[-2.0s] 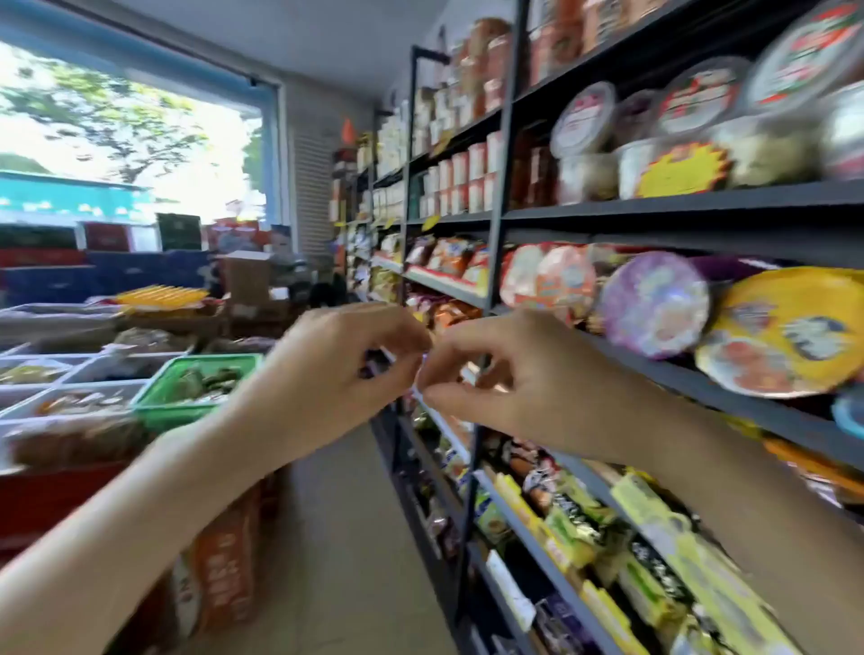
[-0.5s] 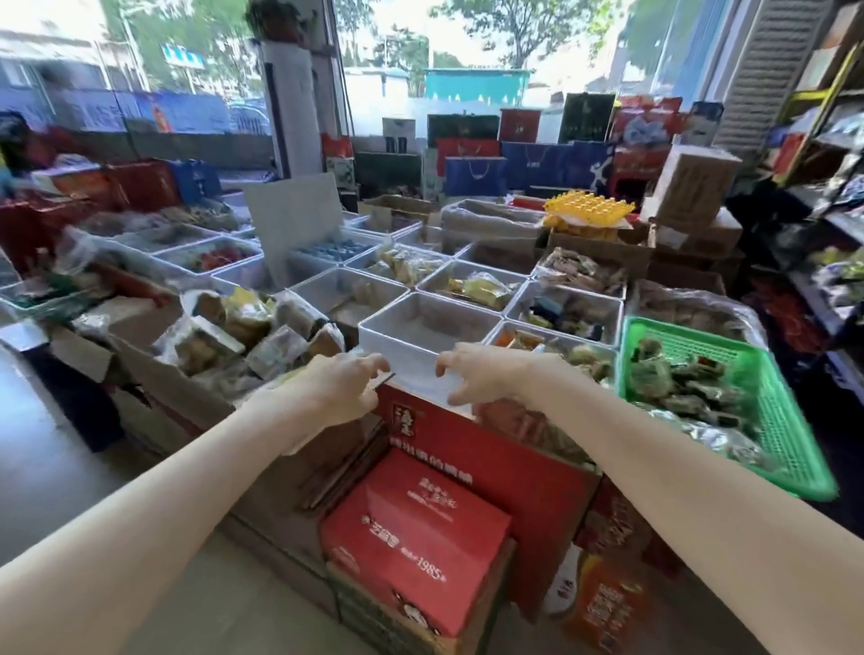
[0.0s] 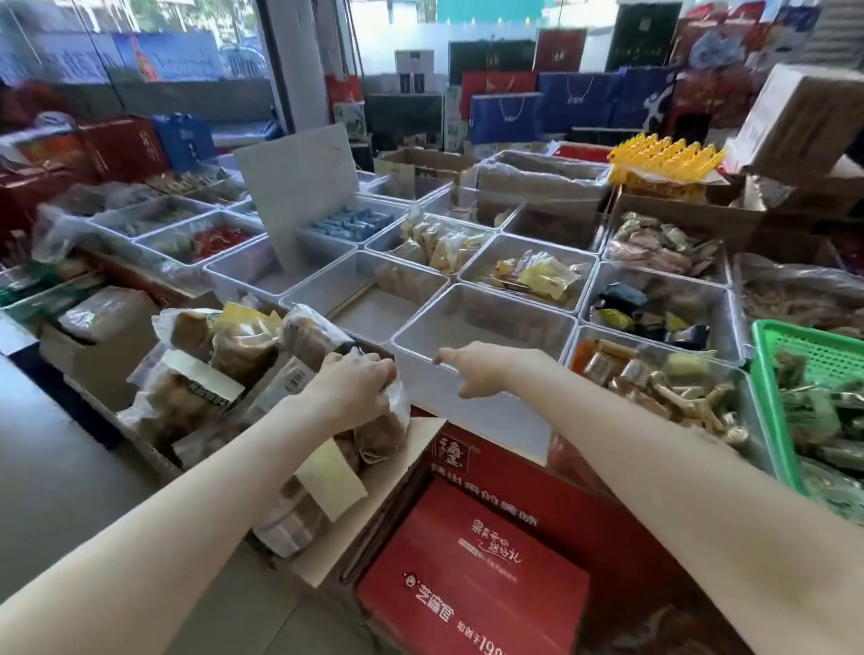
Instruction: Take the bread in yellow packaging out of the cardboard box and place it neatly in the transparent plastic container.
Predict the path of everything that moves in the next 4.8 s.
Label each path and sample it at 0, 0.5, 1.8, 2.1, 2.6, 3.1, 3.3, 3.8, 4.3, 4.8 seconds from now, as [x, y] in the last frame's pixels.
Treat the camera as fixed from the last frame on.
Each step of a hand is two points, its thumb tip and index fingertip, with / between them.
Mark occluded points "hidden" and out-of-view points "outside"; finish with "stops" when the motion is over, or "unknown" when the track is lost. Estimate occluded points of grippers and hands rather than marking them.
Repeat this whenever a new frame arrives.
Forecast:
bread in yellow packaging: [382, 425] [382, 425] [467, 273] [459, 277] [453, 297] [468, 319] [466, 323] [465, 314] [467, 326] [456, 311]
left hand: [383, 386]/[391, 370] [406, 373]/[410, 379] [414, 261]/[418, 264] [460, 276]/[458, 265] [439, 278]/[444, 280] [428, 314]/[438, 303] [428, 314]/[438, 304] [424, 309]/[434, 303] [422, 309]/[432, 304] [421, 315]/[429, 323]
right hand: [463, 384]/[433, 354] [449, 360]/[434, 357] [492, 271]/[499, 268] [474, 251]/[476, 249] [469, 298]/[466, 298] [487, 307]/[487, 311] [488, 311]/[499, 303] [490, 301]/[484, 309] [494, 315]/[499, 307] [438, 320]/[433, 323]

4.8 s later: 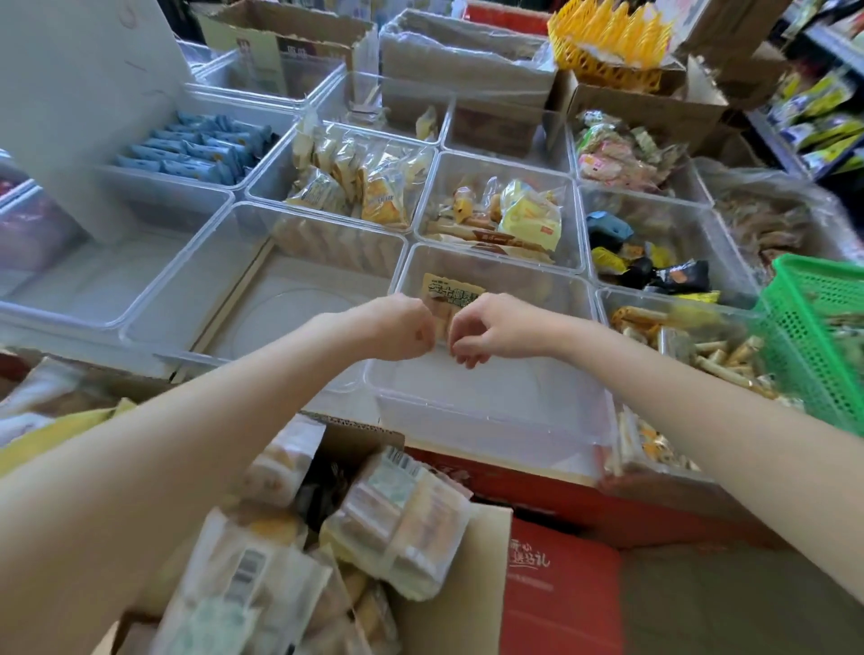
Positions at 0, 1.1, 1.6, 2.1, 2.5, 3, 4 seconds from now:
bread in yellow packaging: [400, 521] [518, 376] [479, 251] [441, 340] [439, 319] stops
bread in yellow packaging: [281, 462] [281, 462] [281, 462] [281, 462] [281, 462] [281, 462] [291, 408]
left hand: [422, 340]/[433, 347] [501, 374]/[508, 339] [479, 214]/[463, 203] [397, 296]/[409, 293] [402, 317]/[413, 312] [410, 336]/[421, 337] [276, 327]/[284, 323]
right hand: [455, 346]/[451, 354] [536, 323]/[516, 364] [520, 249]/[506, 226] [459, 330]/[460, 333] [459, 311]/[473, 306] [448, 320]/[438, 322] [320, 327]/[318, 338]

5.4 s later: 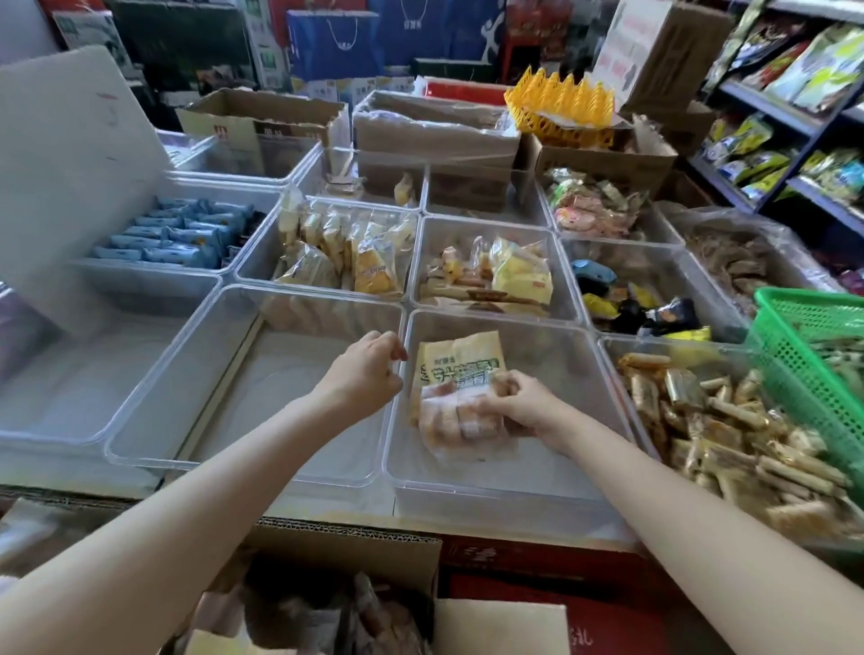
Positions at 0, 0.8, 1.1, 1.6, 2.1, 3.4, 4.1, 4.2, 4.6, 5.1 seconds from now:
bread in yellow packaging: [459, 361] [455, 370] [455, 387] [442, 394] [442, 394] hidden hidden hidden [452, 386] [447, 363]
bread in yellow packaging: [459, 416] [443, 432] [442, 441] [443, 430] stops
bread in yellow packaging: outside outside outside outside outside [467, 381] [504, 387] [502, 422] [454, 458] [434, 461]
left hand: [392, 372]/[402, 354] [431, 342]/[438, 347] [435, 381]/[427, 381] [415, 363]/[430, 352] [396, 431]/[414, 430] [409, 299]/[406, 312] [412, 366]/[425, 367] [434, 398]/[444, 405] [428, 398]/[432, 395] [439, 390]/[434, 386]
right hand: [471, 403]/[484, 380] [474, 417]/[470, 416] [478, 417]/[472, 418] [494, 384]/[490, 388] [459, 429]/[453, 428] [586, 265]/[575, 283] [528, 362]/[548, 345] [524, 395]/[543, 377] [466, 457]/[467, 437] [462, 481]/[467, 461]

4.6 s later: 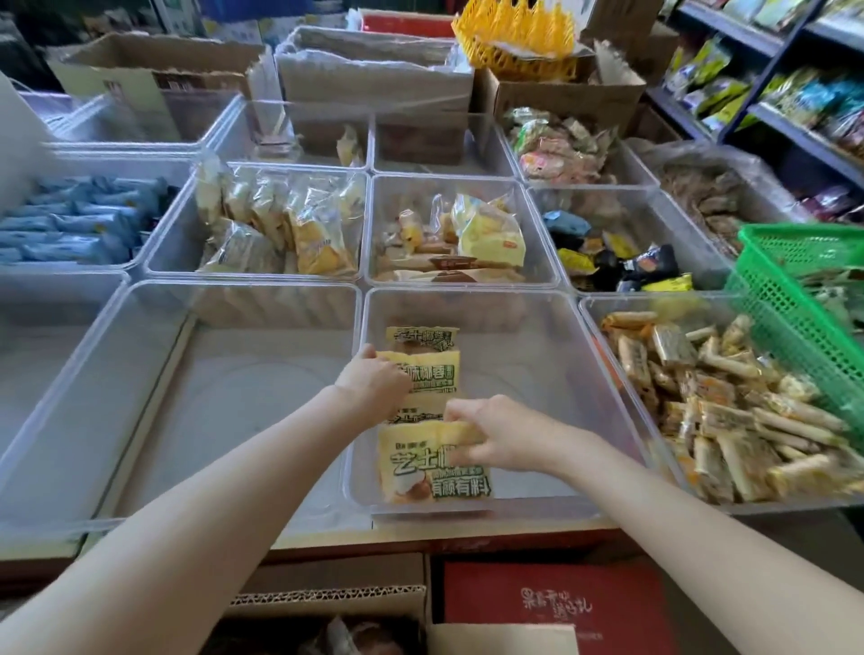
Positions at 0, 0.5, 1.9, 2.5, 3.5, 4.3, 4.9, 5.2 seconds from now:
bread in yellow packaging: [423, 339] hidden [427, 326] [409, 320] stops
bread in yellow packaging: [423, 375] [414, 351] [421, 362] [411, 352] stops
bread in yellow packaging: [432, 463] [410, 466] [420, 483] stops
bread in yellow packaging: hidden hidden hidden hidden outside [501, 296] [491, 347] [503, 367]
left hand: [397, 393]/[401, 388] [408, 384]/[402, 378] [394, 339]/[400, 325] [367, 383]/[389, 387] outside [480, 236]/[453, 201] [410, 368]/[419, 344] [415, 369]/[428, 349]
right hand: [446, 463]/[445, 439] [445, 485]/[448, 464] [444, 311]/[447, 318] [437, 367]/[430, 384] outside/[399, 636] [565, 263]/[534, 261] [521, 324]/[519, 316] [541, 352]/[542, 332]

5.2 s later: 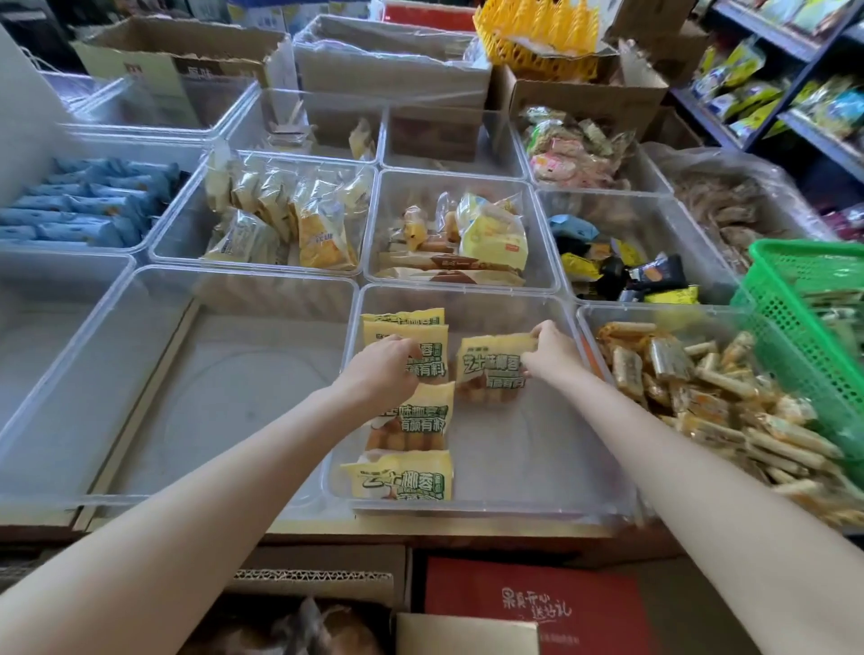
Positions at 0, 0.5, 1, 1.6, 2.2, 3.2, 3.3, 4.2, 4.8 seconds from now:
bread in yellow packaging: [494, 369] [498, 353] [501, 336] stops
bread in yellow packaging: outside outside outside outside [483, 420] [493, 393] [494, 394] [490, 384] [490, 384]
left hand: [403, 366]/[418, 348] [384, 446]/[410, 448] outside [353, 611]/[348, 627] [528, 322]/[526, 361] [410, 424]/[429, 401] [413, 424]/[429, 402] outside outside
right hand: [531, 357]/[535, 336] [449, 422]/[446, 437] outside [347, 624]/[342, 638] [519, 326]/[513, 335] [511, 384]/[522, 335] [521, 383]/[520, 340] outside outside

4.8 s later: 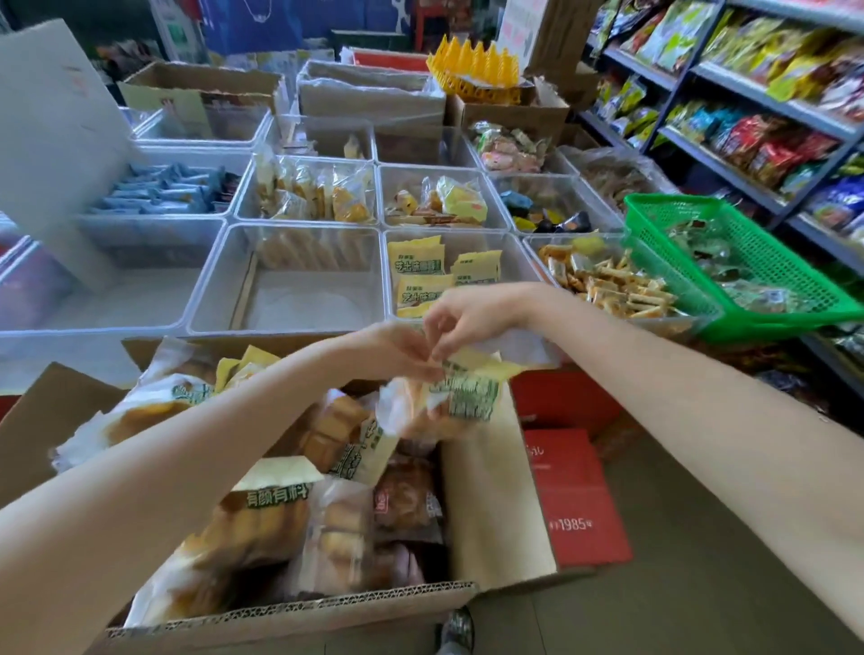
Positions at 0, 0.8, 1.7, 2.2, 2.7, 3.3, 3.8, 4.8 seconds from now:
bread in yellow packaging: [443, 398] [518, 252] [489, 306] [487, 300] [487, 300] [487, 300] [487, 300] [476, 298]
bread in yellow packaging: [254, 511] [254, 511] [254, 511] [254, 511] [254, 511] [325, 299] [490, 227] [484, 323]
left hand: [446, 374]/[436, 372] [464, 227]/[467, 220] [453, 277]/[453, 262] [392, 307]/[403, 311] [261, 415]/[261, 417] [325, 271]/[324, 292] [486, 232]/[475, 217] [476, 276]/[471, 276]
right hand: [428, 360]/[432, 356] [548, 232]/[533, 235] [502, 283]/[495, 286] [416, 302]/[415, 312] [280, 490]/[273, 447] [348, 251]/[331, 262] [507, 189]/[508, 204] [499, 316]/[502, 309]

